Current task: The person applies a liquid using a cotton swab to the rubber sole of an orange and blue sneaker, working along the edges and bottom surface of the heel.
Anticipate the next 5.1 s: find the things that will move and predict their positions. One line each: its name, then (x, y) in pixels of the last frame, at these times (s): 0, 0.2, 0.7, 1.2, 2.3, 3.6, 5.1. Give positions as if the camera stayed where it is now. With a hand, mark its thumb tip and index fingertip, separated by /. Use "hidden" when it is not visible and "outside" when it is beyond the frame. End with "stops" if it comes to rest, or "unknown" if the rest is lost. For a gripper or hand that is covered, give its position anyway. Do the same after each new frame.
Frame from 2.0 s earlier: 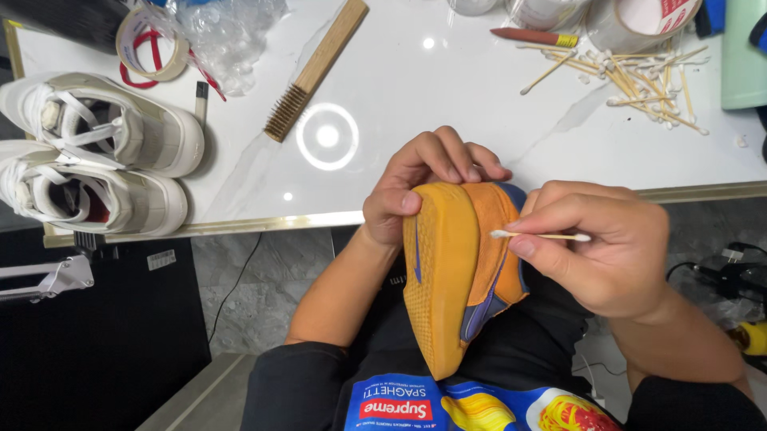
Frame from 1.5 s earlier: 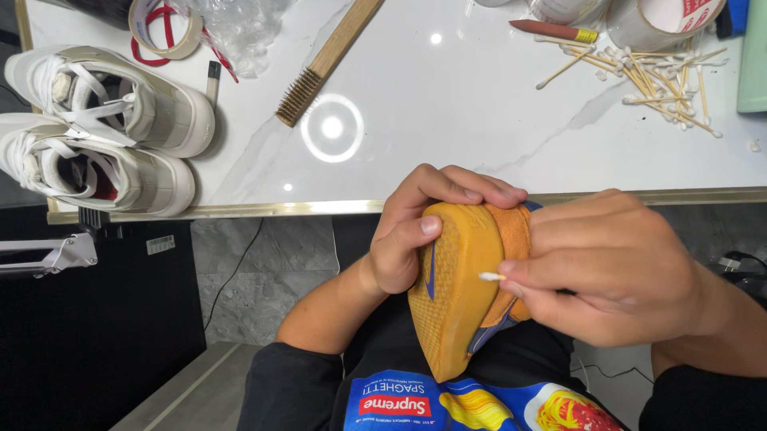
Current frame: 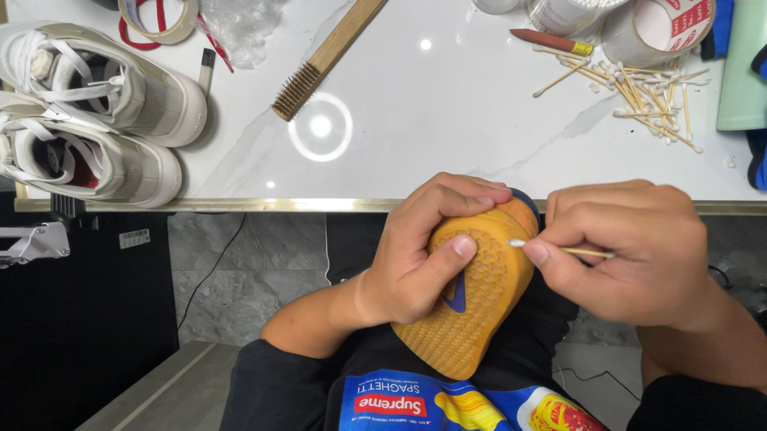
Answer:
orange and blue sneaker: (470, 281) (465, 284) (470, 281) (474, 279) (469, 281) (415, 246) (479, 223)
wooden cotton swab: (563, 249) (568, 270) (568, 268) (564, 252) (553, 247) (547, 171) hidden
left hand: (470, 238)/(480, 214) (475, 249)/(481, 221) (482, 251)/(484, 222) (487, 253)/(487, 222) (484, 258)/(480, 228) (449, 271)/(427, 228) (483, 270)/(511, 190)
right hand: (532, 247)/(549, 254) (534, 266)/(557, 271) (538, 267)/(564, 270) (537, 260)/(575, 263) (522, 253)/(558, 257) (560, 180)/(554, 179) unknown

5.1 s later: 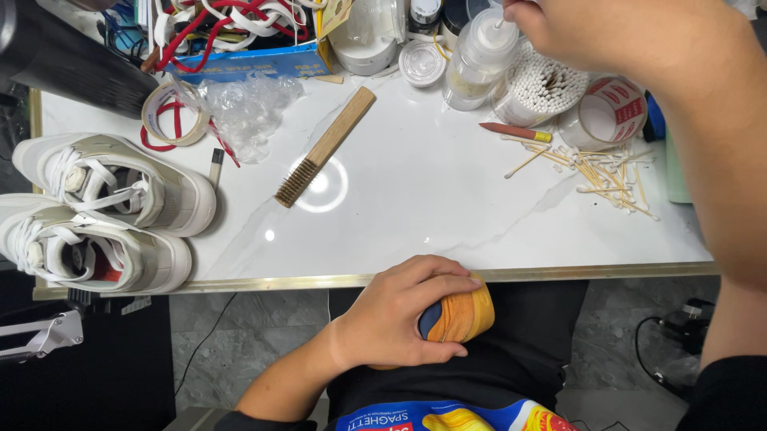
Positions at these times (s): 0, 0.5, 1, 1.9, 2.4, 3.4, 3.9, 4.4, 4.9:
orange and blue sneaker: (451, 314) (449, 310) (443, 312) (395, 342) (397, 346) (407, 345) (397, 328) (390, 323) (390, 332)
wooden cotton swab: hidden hidden hidden hidden (472, 337) (464, 350) (458, 332) (452, 342) (454, 347)
left hand: (459, 358)/(475, 284) (456, 355)/(471, 282) (454, 353)/(466, 282) (405, 377)/(404, 301) (409, 389)/(402, 314) (435, 375)/(409, 313) (424, 360)/(398, 294) (417, 353)/(394, 291) (419, 361)/(389, 299)

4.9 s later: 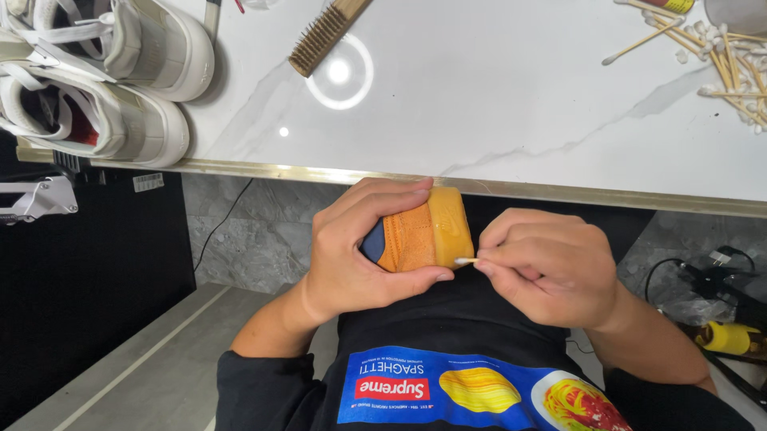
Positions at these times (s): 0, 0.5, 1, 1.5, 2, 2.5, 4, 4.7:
orange and blue sneaker: (416, 233) (414, 258) (432, 277) (445, 280) (446, 272) (453, 273) (446, 279) (448, 280)
wooden cotton swab: (494, 261) (493, 282) (519, 282) (522, 305) (520, 301) (526, 300) (538, 297) (533, 277)
left hand: (447, 272)/(421, 191) (446, 299)/(423, 224) (456, 327)/(451, 243) (467, 329)/(464, 250) (467, 319)/(464, 242) (474, 320)/(469, 242) (467, 328)/(462, 254) (467, 329)/(465, 256)
right hand: (478, 260)/(491, 260) (478, 281)/(489, 280) (499, 277)/(499, 266) (497, 298)/(523, 304) (500, 298)/(521, 305) (501, 296)/(534, 306) (509, 297)/(532, 301) (507, 272)/(520, 284)

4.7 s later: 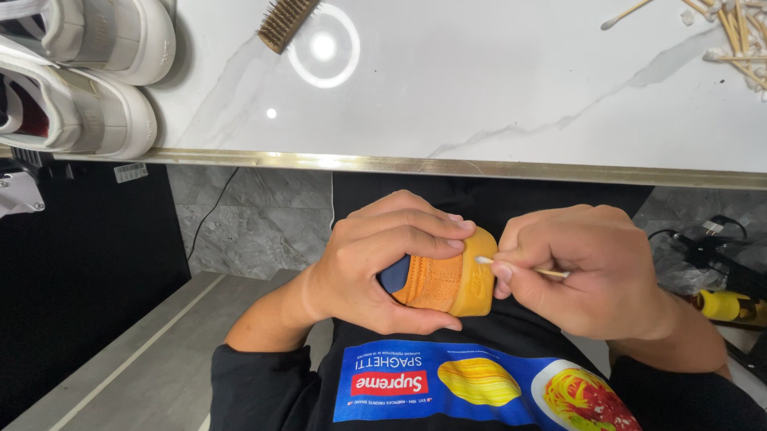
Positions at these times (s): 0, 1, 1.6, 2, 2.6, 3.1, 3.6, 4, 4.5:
orange and blue sneaker: (436, 274) (428, 269) (414, 265) (413, 269) (418, 268) (421, 268) (421, 258) (411, 250) (415, 246)
wooden cotton swab: (525, 268) (529, 270) (507, 232) (504, 253) (508, 272) (512, 280) (530, 285) (514, 284) (501, 288)
left hand: (457, 323)/(453, 248) (448, 316)/(443, 241) (433, 309)/(427, 230) (427, 309)/(424, 238) (436, 311)/(431, 239) (442, 314)/(434, 242) (452, 303)/(428, 229) (450, 282)/(408, 217) (457, 278)/(412, 214)
right hand: (498, 263)/(511, 275) (501, 266)/(523, 277) (491, 230)/(509, 244) (487, 248)/(496, 264) (484, 266)/(500, 277) (485, 267)/(505, 283) (506, 277)/(512, 262) (496, 287)/(490, 260) (476, 267)/(487, 262)

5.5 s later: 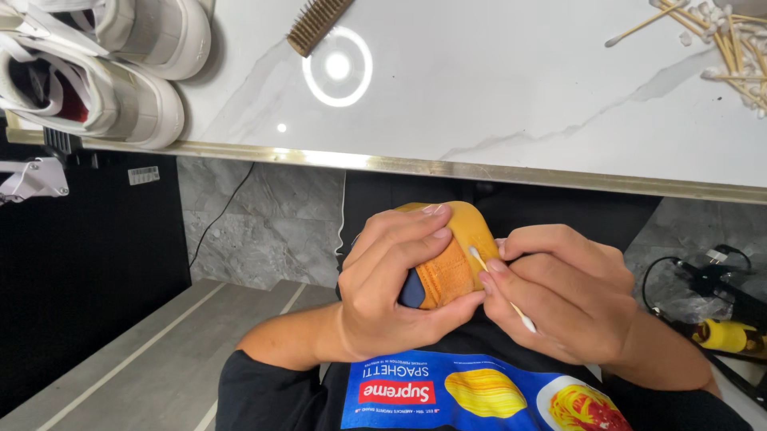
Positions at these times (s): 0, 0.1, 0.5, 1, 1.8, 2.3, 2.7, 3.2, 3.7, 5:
orange and blue sneaker: (445, 257) (444, 261) (444, 265) (447, 274) (442, 265) (446, 270) (437, 292) (556, 205) (512, 195) (500, 134)
wooden cotton swab: (503, 290) (510, 303) (519, 299) (539, 276) (524, 257) (516, 228) (575, 232) (709, 217) (670, 316) (588, 284)
left hand: (480, 285)/(445, 233) (483, 286)/(445, 237) (493, 308)/(458, 257) (494, 323)/(461, 271) (487, 303)/(451, 249) (476, 304)/(444, 244) (471, 344)/(447, 248) (543, 273)/(640, 150) (542, 269)/(485, 182) (553, 237)/(519, 186)
right hand: (481, 272)/(492, 265) (494, 284)/(500, 280) (497, 280)/(510, 280) (522, 283)/(536, 277) (504, 264)/(531, 262) (492, 236)/(516, 242) (539, 237)/(545, 245) (686, 199)/(679, 210) (632, 281)/(646, 292) (564, 239)/(589, 280)

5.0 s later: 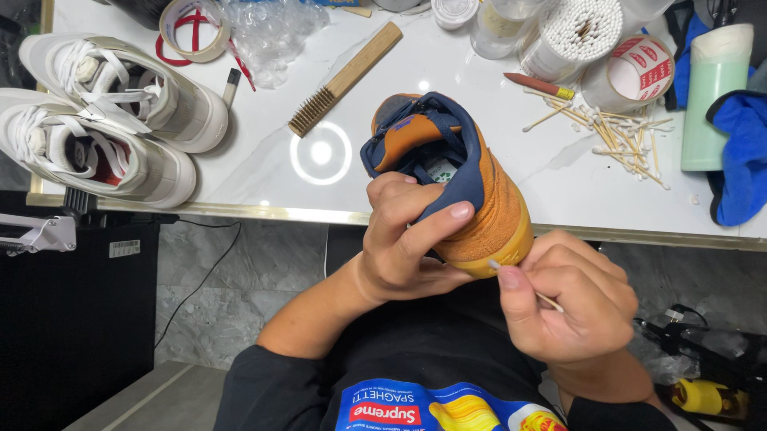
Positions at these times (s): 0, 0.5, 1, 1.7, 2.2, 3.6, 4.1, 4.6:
wooden cotton swab: (526, 286) (523, 289) (535, 284) (544, 274) (551, 251) (528, 277) (518, 275) (547, 262)
left hand: (502, 259)/(464, 210) (504, 261)/(460, 211) (492, 263)/(433, 233) (490, 259)/(439, 238) (491, 259)/(439, 236) (490, 256)/(411, 202) (492, 253)/(418, 197) (499, 244)/(450, 181)
right hand: (505, 254)/(527, 284) (503, 260)/(524, 287) (513, 256)/(544, 295) (520, 243)/(548, 283) (528, 220)/(555, 257) (505, 254)/(529, 284) (492, 246)/(516, 275) (523, 227)/(543, 263)

